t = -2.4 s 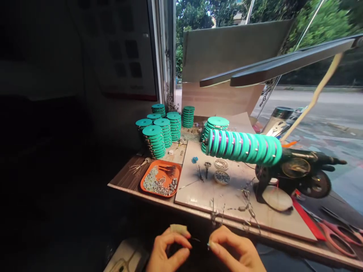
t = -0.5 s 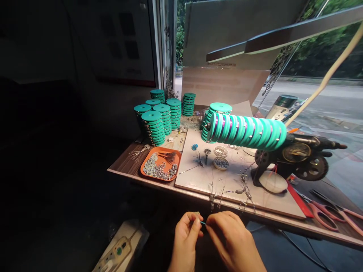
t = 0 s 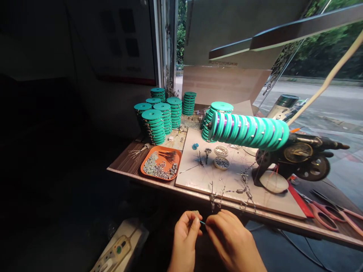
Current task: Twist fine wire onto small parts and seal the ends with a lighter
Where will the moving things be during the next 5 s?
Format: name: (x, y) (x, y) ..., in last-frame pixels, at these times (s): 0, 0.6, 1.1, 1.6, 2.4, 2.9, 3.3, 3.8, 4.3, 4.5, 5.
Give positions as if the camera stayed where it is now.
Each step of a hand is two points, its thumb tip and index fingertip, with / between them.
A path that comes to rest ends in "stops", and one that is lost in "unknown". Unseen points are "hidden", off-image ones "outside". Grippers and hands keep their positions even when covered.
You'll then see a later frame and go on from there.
fine wire with small teal part: (202, 223) (203, 224) (206, 228) (206, 230) (207, 231) (210, 226) (212, 226) (211, 229) (212, 233) stops
left hand: (200, 216)/(201, 220) (201, 220)/(200, 223) (207, 224)/(203, 230) (208, 223)/(203, 227) (205, 227)/(194, 223) (207, 220)/(212, 223) (219, 228)/(214, 236) (216, 233)/(211, 238) (217, 234)/(212, 243) (218, 235)/(213, 245) (218, 236)/(214, 246)
right hand: (213, 222)/(209, 231) (210, 224)/(208, 232) (211, 229)/(211, 238) (210, 229)/(210, 238) (210, 233)/(207, 233) (214, 224)/(213, 235) (217, 224)/(221, 237) (214, 226)/(214, 234) (215, 231)/(211, 234) (214, 229)/(214, 237) (216, 232)/(214, 239)

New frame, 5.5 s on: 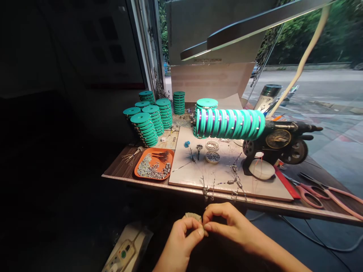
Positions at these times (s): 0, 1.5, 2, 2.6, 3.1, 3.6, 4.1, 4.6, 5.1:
fine wire with small teal part: (204, 228) (206, 232) (204, 231) (203, 229) (204, 235) outside outside outside (228, 267)
thin red thread: hidden hidden hidden (229, 205) (229, 205) (254, 182) outside (269, 247) (246, 227)
left hand: (206, 229)/(203, 237) (208, 233)/(208, 243) (206, 233)/(205, 242) (207, 230)/(206, 240) (207, 237)/(205, 246) outside outside outside outside
right hand: (202, 226)/(204, 232) (207, 229)/(206, 234) (206, 229)/(205, 234) (203, 227)/(205, 234) (203, 232)/(205, 240) (262, 184)/(260, 184) outside outside (250, 265)/(240, 251)

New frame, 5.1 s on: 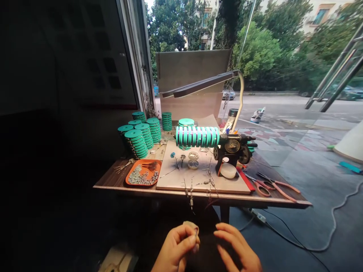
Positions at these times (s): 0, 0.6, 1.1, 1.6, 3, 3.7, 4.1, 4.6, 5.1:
fine wire with small teal part: (197, 236) (188, 212) (192, 213) (187, 212) (189, 213) (186, 211) (189, 217) (184, 209) (188, 207)
thin red thread: (209, 206) (199, 195) (202, 192) (204, 186) (207, 184) (198, 193) (200, 195) (203, 180) (207, 179)
left hand: (198, 238)/(197, 246) (192, 208)/(192, 217) (194, 212)/(196, 219) (187, 211)/(192, 215) (188, 211)/(189, 220) (189, 209)/(188, 216) (191, 211)/(189, 220) (187, 206)/(189, 212) (186, 208)/(190, 214)
right hand: (219, 244)/(212, 235) (192, 204)/(194, 212) (192, 201)/(194, 211) (193, 214)/(178, 212) (193, 209)/(195, 217) (192, 205)/(191, 211) (188, 223)/(190, 234) (181, 204)/(185, 212) (184, 196)/(187, 203)

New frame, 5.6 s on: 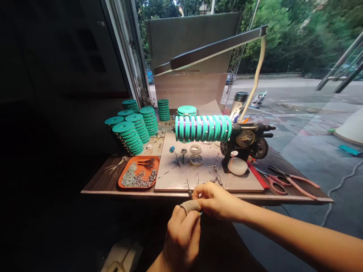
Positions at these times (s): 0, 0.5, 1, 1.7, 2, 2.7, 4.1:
fine wire with small teal part: (201, 213) (201, 223) (205, 229) (213, 227) (216, 229) (213, 233) (222, 229)
thin red thread: (218, 178) (213, 201) (213, 204) (217, 209) (219, 209) (218, 208) (225, 203)
left hand: (195, 218)/(205, 219) (204, 222)/(201, 231) (208, 227)/(205, 234) (217, 233)/(213, 236) (219, 232)/(216, 231) (211, 234)/(211, 239) (221, 233)/(222, 234)
right hand: (196, 205)/(198, 207) (217, 223)/(210, 225) (203, 236)/(204, 238) (214, 231)/(219, 237) (218, 231)/(221, 236) (219, 242)/(215, 251) (228, 256)/(232, 264)

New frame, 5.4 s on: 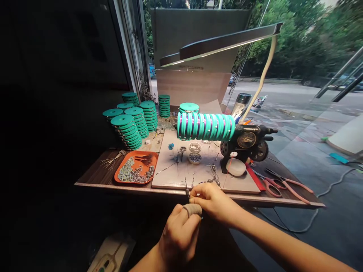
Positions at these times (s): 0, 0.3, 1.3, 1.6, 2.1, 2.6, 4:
fine wire with small teal part: (201, 217) (199, 233) (190, 227) (188, 226) (196, 232) (196, 231) hidden
thin red thread: (218, 180) (211, 206) (210, 181) (201, 205) (208, 206) (208, 206) (215, 194)
left hand: (195, 222)/(204, 227) (205, 236)/(200, 239) (181, 225)/(187, 220) (194, 227)/(190, 234) (199, 235)/(192, 238) (200, 235)/(198, 236) (191, 235)/(198, 232)
right hand: (192, 200)/(194, 206) (213, 250)/(204, 250) (164, 198)/(166, 203) (195, 227)/(190, 229) (202, 251)/(194, 248) (212, 259)/(205, 258) (193, 242)/(197, 253)

